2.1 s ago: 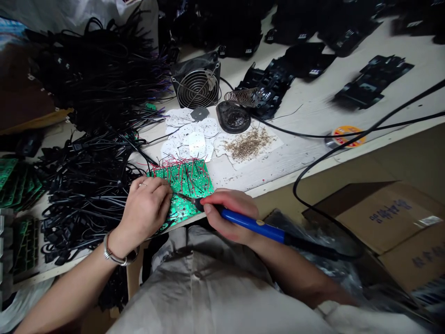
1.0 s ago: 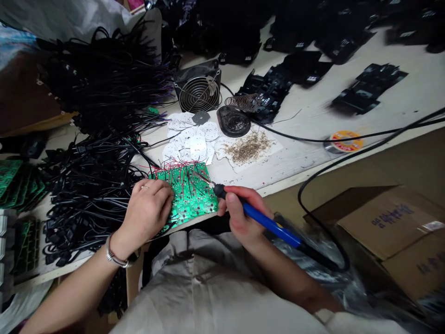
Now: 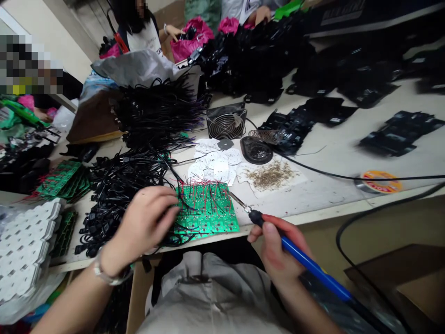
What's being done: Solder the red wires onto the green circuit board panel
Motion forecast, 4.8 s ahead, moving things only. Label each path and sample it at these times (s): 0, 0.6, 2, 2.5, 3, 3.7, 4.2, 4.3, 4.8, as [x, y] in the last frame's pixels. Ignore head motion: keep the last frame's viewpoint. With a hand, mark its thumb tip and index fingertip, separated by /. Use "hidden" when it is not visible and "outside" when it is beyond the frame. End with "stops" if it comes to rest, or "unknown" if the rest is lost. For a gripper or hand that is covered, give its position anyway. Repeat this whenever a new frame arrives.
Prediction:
blue soldering iron: [295, 251] [322, 257] [314, 228] [316, 229] [298, 220] [282, 219] [275, 223] [271, 228] [245, 213]
black cable with thin wire leads: hidden hidden hidden [200, 159] [193, 156] [194, 192] [195, 189] [195, 189] [196, 193]
left hand: [172, 205]/[176, 203] [152, 170]/[160, 175] [154, 172]/[155, 170] [199, 161]/[198, 162] [196, 160]/[195, 163] [191, 197]/[190, 200] [192, 194]/[189, 197] [193, 194]/[189, 199] [194, 198]/[192, 202]
right hand: [264, 221]/[263, 217] [298, 227]/[295, 222] [286, 195]/[280, 193] [289, 199]/[285, 199] [274, 195]/[271, 195] [260, 197]/[258, 197] [251, 202]/[249, 200] [243, 207]/[241, 205] [224, 199]/[227, 190]

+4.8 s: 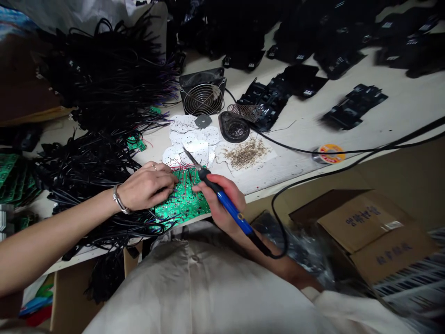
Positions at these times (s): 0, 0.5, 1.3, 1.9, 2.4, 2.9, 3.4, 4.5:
blue soldering iron: [224, 199] [193, 185] [218, 187] [223, 210] [218, 212] [226, 211] [222, 213] [228, 214]
right hand: [204, 187]/[206, 178] [175, 176]/[168, 173] [199, 180]/[193, 166] [203, 192]/[194, 194] [200, 193]/[191, 195] [207, 192]/[197, 191] [204, 193]/[195, 194] [207, 195]/[197, 196]

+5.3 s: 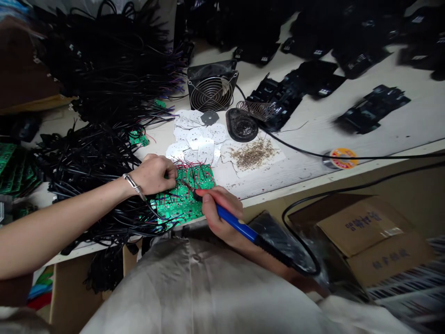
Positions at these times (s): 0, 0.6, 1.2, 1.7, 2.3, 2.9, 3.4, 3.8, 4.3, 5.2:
blue soldering iron: [225, 214] [233, 216] [232, 215] [230, 217] [225, 223] [247, 211] [252, 191] [249, 199] [247, 201] [242, 202]
left hand: [172, 180]/[169, 183] [172, 180]/[170, 183] [172, 181]/[169, 184] [173, 180]/[170, 183] [174, 180]/[169, 183] [173, 180]/[168, 183] [173, 180]/[168, 183] [173, 180]/[168, 183] [174, 181]/[170, 184] [165, 118]/[167, 115]
right hand: [206, 194]/[197, 195] [212, 195]/[202, 194] [212, 195]/[202, 194] [210, 196]/[199, 196] [207, 201]/[199, 201] [229, 190]/[221, 182] [244, 183]/[247, 172] [238, 190]/[243, 179] [237, 193]/[239, 182] [234, 193]/[235, 184]

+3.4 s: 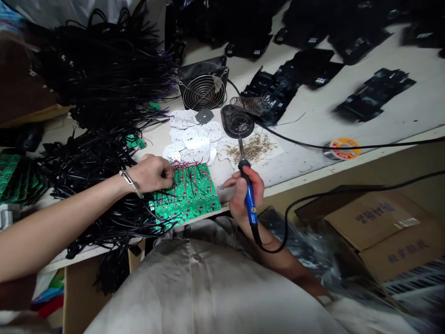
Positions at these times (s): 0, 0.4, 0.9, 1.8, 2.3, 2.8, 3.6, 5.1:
blue soldering iron: [248, 188] [247, 196] [245, 198] [239, 199] [242, 200] [243, 201] [212, 209] [262, 222]
black cable with thin wire leads: hidden hidden hidden [162, 116] [110, 98] [136, 133] [184, 196] [189, 177]
left hand: [170, 181]/[165, 185] [170, 181]/[166, 184] [171, 182]/[168, 185] [160, 120]/[162, 118] [101, 89]/[97, 96] unknown
right hand: [240, 181]/[243, 169] [236, 188]/[239, 177] [235, 190]/[236, 179] [231, 191]/[231, 182] [233, 190]/[231, 181] [232, 190]/[229, 184] [193, 198]/[187, 196] [241, 205]/[241, 198]

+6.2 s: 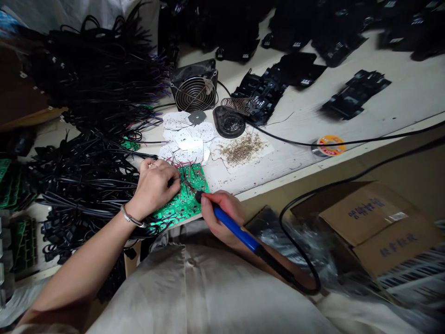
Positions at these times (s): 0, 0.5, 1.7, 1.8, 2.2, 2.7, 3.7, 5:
blue soldering iron: [224, 217] [222, 218] [202, 191] [205, 188] [222, 195] [239, 210] [222, 212] [238, 205]
right hand: [203, 197]/[203, 200] [203, 199]/[203, 201] [189, 180]/[184, 173] [192, 178]/[188, 172] [203, 182]/[201, 171] [214, 192]/[211, 189] [203, 191]/[200, 194] [220, 192]/[219, 184]

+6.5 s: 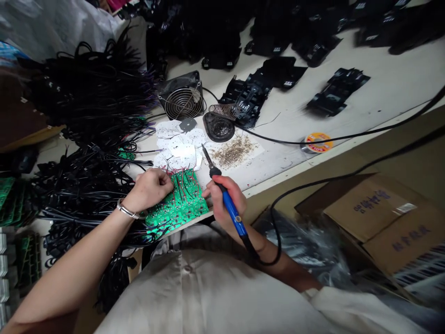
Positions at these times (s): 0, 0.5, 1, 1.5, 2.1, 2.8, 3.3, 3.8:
blue soldering iron: [228, 199] [227, 203] [225, 204] [232, 212] [219, 213] [231, 205] [225, 203] [224, 204]
right hand: [212, 189]/[212, 179] [212, 192]/[212, 184] [211, 192]/[209, 184] [210, 195]/[206, 190] [196, 194]/[192, 199] [215, 193]/[216, 183] [212, 193]/[214, 184] [210, 194]/[212, 186]

